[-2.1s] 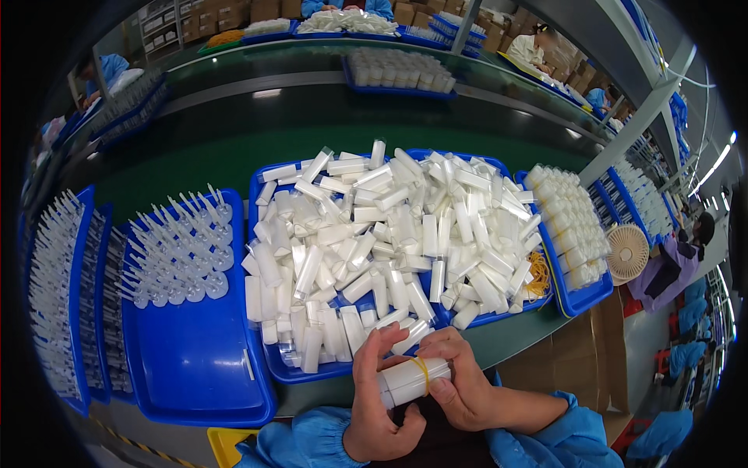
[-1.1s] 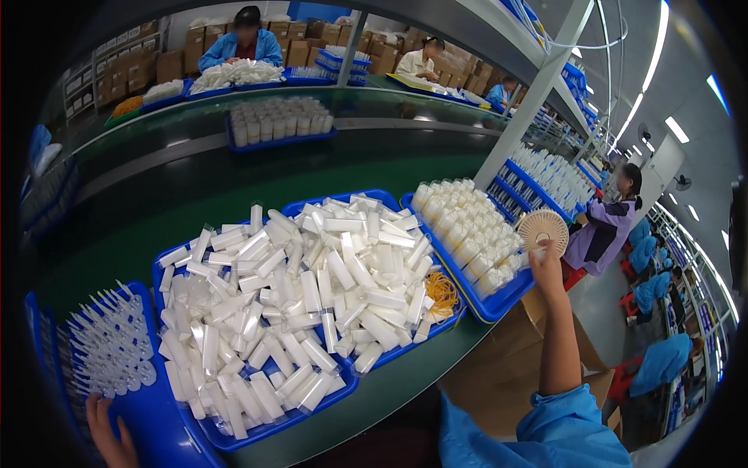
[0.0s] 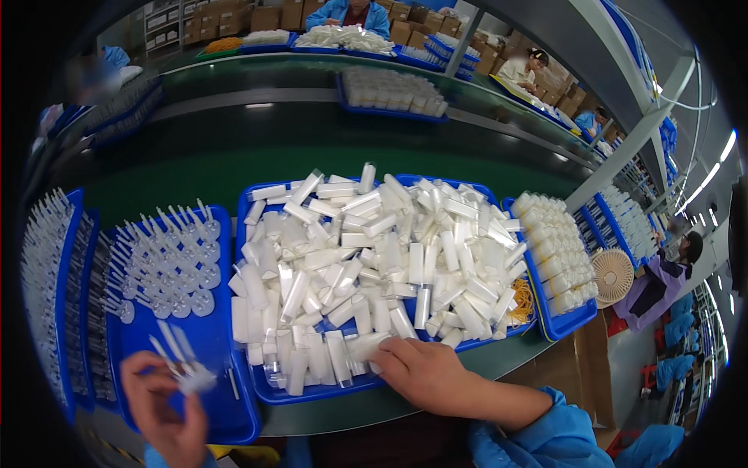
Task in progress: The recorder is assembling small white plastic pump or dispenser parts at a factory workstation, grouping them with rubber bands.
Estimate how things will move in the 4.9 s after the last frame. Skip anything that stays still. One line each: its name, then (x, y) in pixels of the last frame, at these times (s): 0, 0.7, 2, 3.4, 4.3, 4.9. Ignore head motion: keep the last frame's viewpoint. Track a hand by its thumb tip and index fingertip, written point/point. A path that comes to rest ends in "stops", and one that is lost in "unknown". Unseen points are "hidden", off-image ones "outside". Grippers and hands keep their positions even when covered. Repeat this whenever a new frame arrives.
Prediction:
white pronged plastic base: (188, 370) (388, 435) (369, 440) (386, 445) (379, 462) (370, 437)
white wedge in clear sleeve: (367, 346) (425, 361) (387, 416) (416, 431) (405, 451) (394, 428)
white wedge in clear sleeve: hidden hidden hidden (433, 388) (408, 437) (394, 415)
left hand: (183, 389)/(173, 385) (387, 449)/(387, 442) (372, 446)/(360, 432) (382, 453)/(388, 451) (385, 465)/(373, 449) (375, 442)/(358, 424)
right hand: (392, 374)/(381, 357) (436, 336)/(427, 333) (388, 399)/(382, 381) (432, 393)/(421, 388) (415, 438)/(406, 437) (390, 422)/(382, 416)

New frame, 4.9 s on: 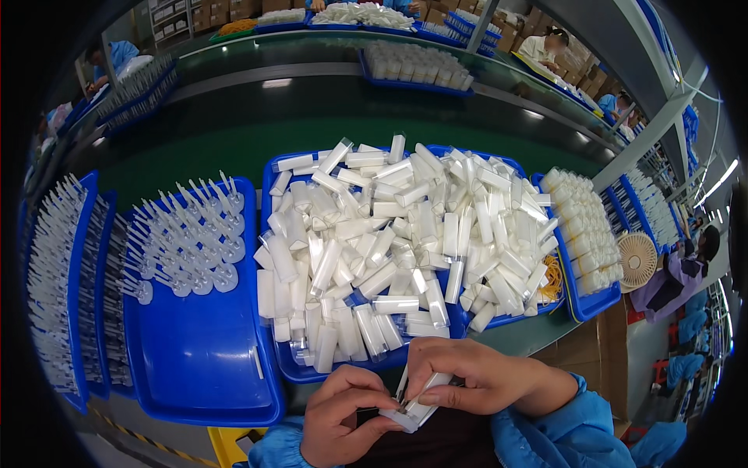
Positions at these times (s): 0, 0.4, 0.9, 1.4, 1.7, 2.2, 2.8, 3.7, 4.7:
white pronged plastic base: (400, 418) (362, 416) (376, 405) (383, 400) (388, 410) (359, 438) (381, 418) (407, 418) (398, 411)
white wedge in clear sleeve: (425, 408) (396, 380) (426, 378) (419, 400) (422, 410) (406, 426) hidden hidden hidden
white wedge in clear sleeve: (428, 394) (380, 378) (404, 370) (420, 378) (427, 390) (394, 406) (412, 389) (435, 394) (414, 377)
white wedge in clear sleeve: hidden hidden hidden hidden hidden (392, 304) (390, 297) (444, 351) (394, 368)
left hand: (405, 423)/(388, 405) (372, 422)/(352, 402) (372, 406)/(363, 389) (392, 401)/(380, 385) (395, 416)/(385, 397) (362, 447)/(348, 417) (386, 422)/(376, 410) (410, 421)/(409, 417) (400, 412)/(382, 399)
right hand: (423, 402)/(415, 396) (411, 326)/(398, 299) (439, 330)/(408, 329) (418, 381)/(414, 372) (425, 398)/(419, 383) (403, 321)/(397, 301) (396, 307)/(390, 281) (455, 332)/(452, 328) (425, 359)/(407, 329)

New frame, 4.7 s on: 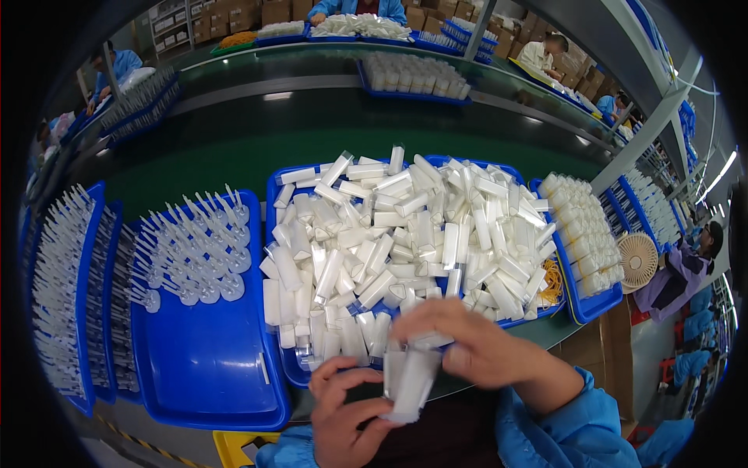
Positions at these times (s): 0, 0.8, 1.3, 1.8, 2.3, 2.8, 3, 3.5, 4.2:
white pronged plastic base: (400, 414) (406, 422) (417, 426) (431, 427) (442, 421) (424, 425) (429, 428) (425, 423) (395, 442)
white wedge in clear sleeve: (415, 381) (430, 388) (445, 396) (460, 402) hidden hidden hidden hidden hidden
white wedge in clear sleeve: (395, 372) (392, 380) (410, 385) (427, 386) (434, 385) hidden hidden hidden hidden
white wedge in clear sleeve: (430, 339) (440, 322) (449, 348) (448, 391) (458, 390) hidden hidden hidden hidden
yellow rubber band: hidden hidden hidden hidden hidden hidden (556, 280) (571, 249) (488, 390)
left hand: (402, 415)/(384, 403) (418, 433)/(413, 417) (430, 437)/(419, 424) (441, 436)/(423, 410) (451, 447)/(380, 342) outside/(458, 415) (453, 463)/(452, 435) (459, 443)/(451, 423) outside/(422, 461)
right hand: (425, 363)/(408, 334) (447, 304)/(425, 277) (456, 337)/(433, 306) (454, 384)/(427, 357) (462, 386)/(433, 354) (484, 394)/(478, 366) (557, 289)/(564, 271) (575, 252)/(578, 250) (533, 332)/(517, 363)

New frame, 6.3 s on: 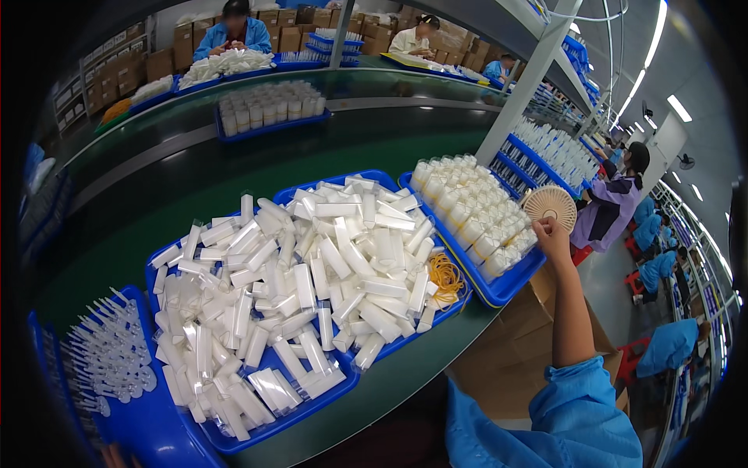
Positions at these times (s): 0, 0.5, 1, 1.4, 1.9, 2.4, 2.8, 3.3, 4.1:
white pronged plastic base: hidden hidden (92, 397) (97, 407) (116, 423) (320, 457) (318, 459) outside (265, 466)
white wedge in clear sleeve: hidden hidden hidden (329, 323) (359, 368) (331, 385) (328, 394) (335, 449) (269, 432)
right hand: (534, 224)/(537, 226) (491, 258)/(493, 240) (308, 330)/(293, 316) (323, 342)/(322, 320) (350, 380)/(353, 320) (331, 380)/(309, 342) (327, 396)/(322, 379) (330, 444)/(323, 436) (297, 392)/(291, 388)

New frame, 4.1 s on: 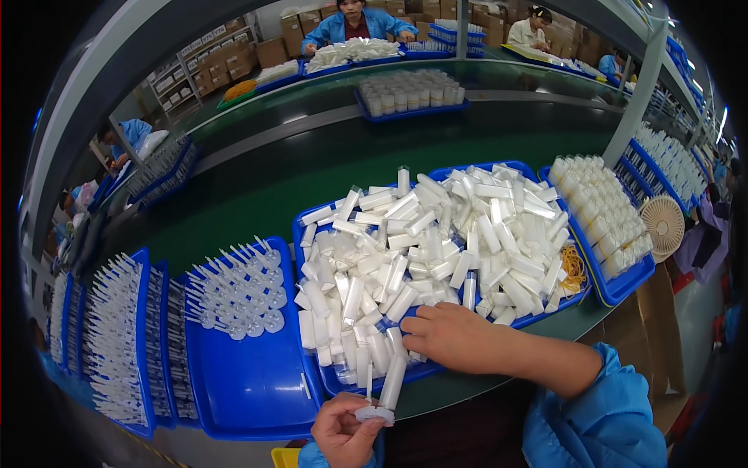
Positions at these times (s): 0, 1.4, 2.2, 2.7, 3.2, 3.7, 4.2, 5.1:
white pronged plastic base: (375, 413) (434, 431) (387, 407) (416, 407) (426, 416) (401, 400) (417, 407) (436, 448)
white wedge in clear sleeve: (393, 381) (455, 409) (402, 379) (438, 376) (450, 386) (420, 364) (432, 372) (467, 426)
white wedge in clear sleeve: hidden (448, 398) (393, 373) (424, 374) hidden hidden hidden hidden
white wedge in clear sleeve: hidden hidden hidden (421, 327) (436, 371) (403, 365) (409, 369) (438, 400)
white wedge in clear sleeve: hidden hidden hidden hidden hidden hidden (411, 327) (466, 386)
left hand: (377, 419)/(362, 403) (430, 430)/(430, 423) (388, 412)/(382, 404) (414, 409)/(416, 407) (430, 420)/(424, 417) (404, 399)/(391, 394) (424, 414)/(414, 403) (438, 449)/(436, 446)
right hand: (427, 350)/(421, 347) (442, 395)/(440, 385) (381, 308)/(370, 296) (410, 313)/(398, 306) (434, 355)/(433, 352) (406, 288)/(390, 277) (424, 319)/(415, 314) (480, 394)/(452, 399)

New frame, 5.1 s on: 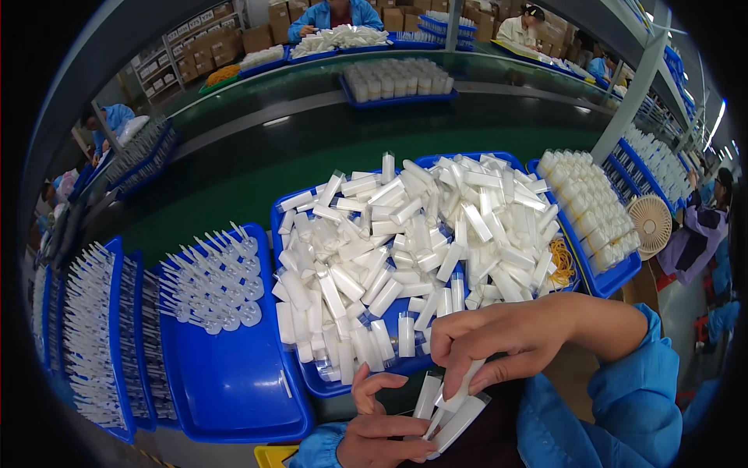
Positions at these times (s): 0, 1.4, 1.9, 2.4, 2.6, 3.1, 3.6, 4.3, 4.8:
white pronged plastic base: (428, 448) (430, 409) (440, 423) (423, 408) (413, 404) (411, 400) (421, 389) (445, 421) (607, 286)
white wedge in clear sleeve: (460, 384) (421, 382) hidden hidden hidden hidden hidden hidden hidden
yellow rubber band: hidden hidden hidden (555, 254) (560, 245) (456, 361) (405, 431) (552, 344) (608, 287)
left hand: (430, 450)/(428, 446) (408, 366)/(426, 331) (472, 423)/(484, 380) (460, 424)/(448, 406) (454, 417)/(440, 400) (449, 430)/(437, 405) (437, 392)/(364, 326) (445, 427)/(429, 383) (250, 407)/(240, 386)
right hand: (476, 392)/(446, 398) (439, 419)/(396, 372) (458, 438)/(423, 459) (554, 257)/(560, 258) (564, 233)/(568, 236) (477, 373)/(480, 375) outside (448, 433)/(445, 411) (609, 299)/(625, 273)

